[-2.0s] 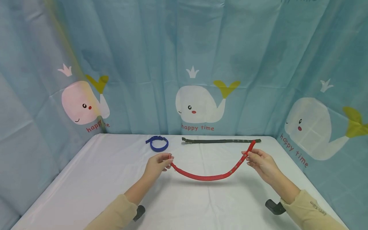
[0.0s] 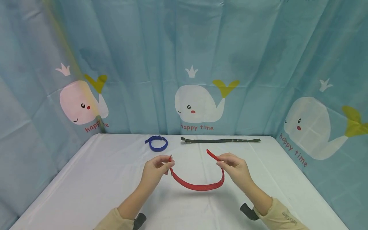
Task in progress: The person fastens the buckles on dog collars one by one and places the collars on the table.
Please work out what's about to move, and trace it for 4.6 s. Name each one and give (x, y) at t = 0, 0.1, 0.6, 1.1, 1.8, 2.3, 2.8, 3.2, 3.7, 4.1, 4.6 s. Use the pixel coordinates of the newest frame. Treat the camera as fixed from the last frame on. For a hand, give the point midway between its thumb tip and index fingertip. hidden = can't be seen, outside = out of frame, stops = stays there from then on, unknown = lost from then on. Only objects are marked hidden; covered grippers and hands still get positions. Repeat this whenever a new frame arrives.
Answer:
red dog collar: (204, 188) (203, 188) (200, 191) (199, 191) (199, 192) (199, 194) (197, 192) (196, 200) (195, 195) (192, 191) (191, 184)
left hand: (169, 162) (170, 162) (173, 163) (180, 166) (185, 168) (190, 169) (188, 166) (195, 175) (197, 179) (196, 180) (187, 173)
right hand: (214, 162) (212, 163) (204, 167) (198, 170) (196, 171) (196, 170) (198, 171) (192, 166) (190, 164) (196, 155) (207, 152)

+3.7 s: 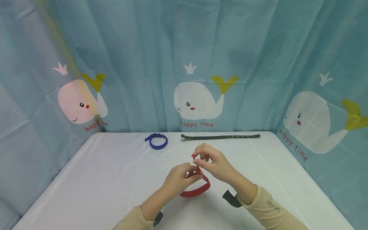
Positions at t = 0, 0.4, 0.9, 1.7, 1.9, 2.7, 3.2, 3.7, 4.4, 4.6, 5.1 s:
red dog collar: (195, 192) (192, 188) (191, 182) (192, 188) (192, 189) (187, 182) (185, 181) (184, 184) (185, 186) (185, 189) (185, 194)
left hand: (198, 176) (196, 177) (187, 170) (190, 166) (190, 165) (187, 168) (187, 172) (188, 171) (187, 173) (187, 175) (191, 177)
right hand: (190, 161) (196, 152) (207, 149) (202, 147) (199, 153) (200, 168) (197, 172) (193, 170) (181, 173) (181, 167) (187, 164)

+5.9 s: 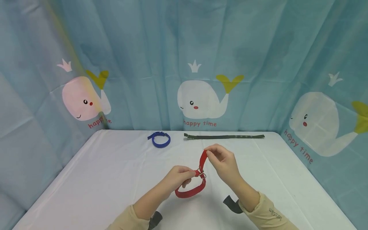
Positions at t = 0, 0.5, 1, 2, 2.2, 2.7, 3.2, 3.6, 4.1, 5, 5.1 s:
red dog collar: (192, 192) (192, 191) (192, 189) (191, 187) (191, 187) (190, 188) (188, 188) (188, 189) (182, 188) (167, 184) (166, 182)
left hand: (194, 176) (194, 175) (194, 175) (190, 174) (190, 173) (191, 174) (189, 172) (188, 173) (179, 167) (152, 159) (150, 159)
right hand: (202, 153) (198, 155) (197, 157) (196, 168) (197, 170) (194, 174) (194, 171) (194, 174) (190, 175) (174, 174) (173, 172)

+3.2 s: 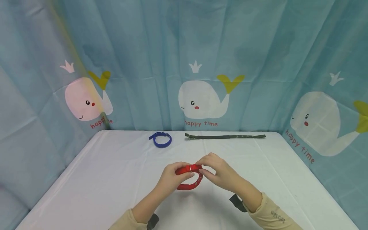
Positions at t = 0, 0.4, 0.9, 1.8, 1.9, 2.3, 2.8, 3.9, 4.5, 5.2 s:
red dog collar: (189, 187) (189, 188) (183, 187) (169, 184) (167, 182) (164, 178) (163, 176) (162, 173) (162, 172) (155, 157)
left hand: (190, 172) (189, 172) (180, 167) (154, 159) (152, 159) (148, 157) (147, 158) (145, 160) (142, 162) unknown
right hand: (195, 170) (195, 173) (191, 174) (176, 174) (174, 172) (171, 168) (170, 166) (170, 161) (171, 163) (177, 163)

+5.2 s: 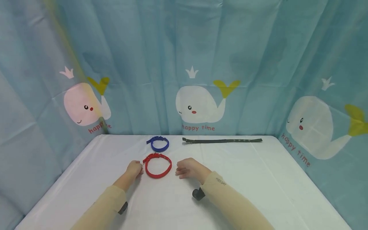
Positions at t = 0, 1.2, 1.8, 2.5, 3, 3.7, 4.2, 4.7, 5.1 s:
dark green dog collar: (222, 141) (222, 141) (222, 141) (222, 141) (222, 141) (222, 140) (221, 140) (221, 144) (219, 150)
right hand: (174, 167) (236, 156) (247, 149) (259, 144) (263, 141) (257, 134) (247, 132) (247, 133) (246, 137)

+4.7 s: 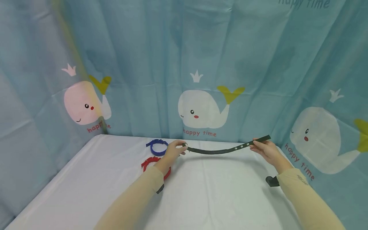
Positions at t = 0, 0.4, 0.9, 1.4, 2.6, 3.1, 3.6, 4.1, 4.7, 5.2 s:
dark green dog collar: (223, 151) (221, 157) (215, 166) (209, 175) (207, 195) (205, 198) (202, 202) (198, 206) (199, 205) (197, 210)
left hand: (182, 146) (178, 150) (172, 156) (167, 160) (171, 164) (176, 167) (184, 173) (192, 176) (194, 177) (198, 184)
right hand: (250, 141) (249, 145) (243, 152) (238, 157) (211, 171) (205, 174) (199, 179) (195, 180) (198, 171) (188, 179)

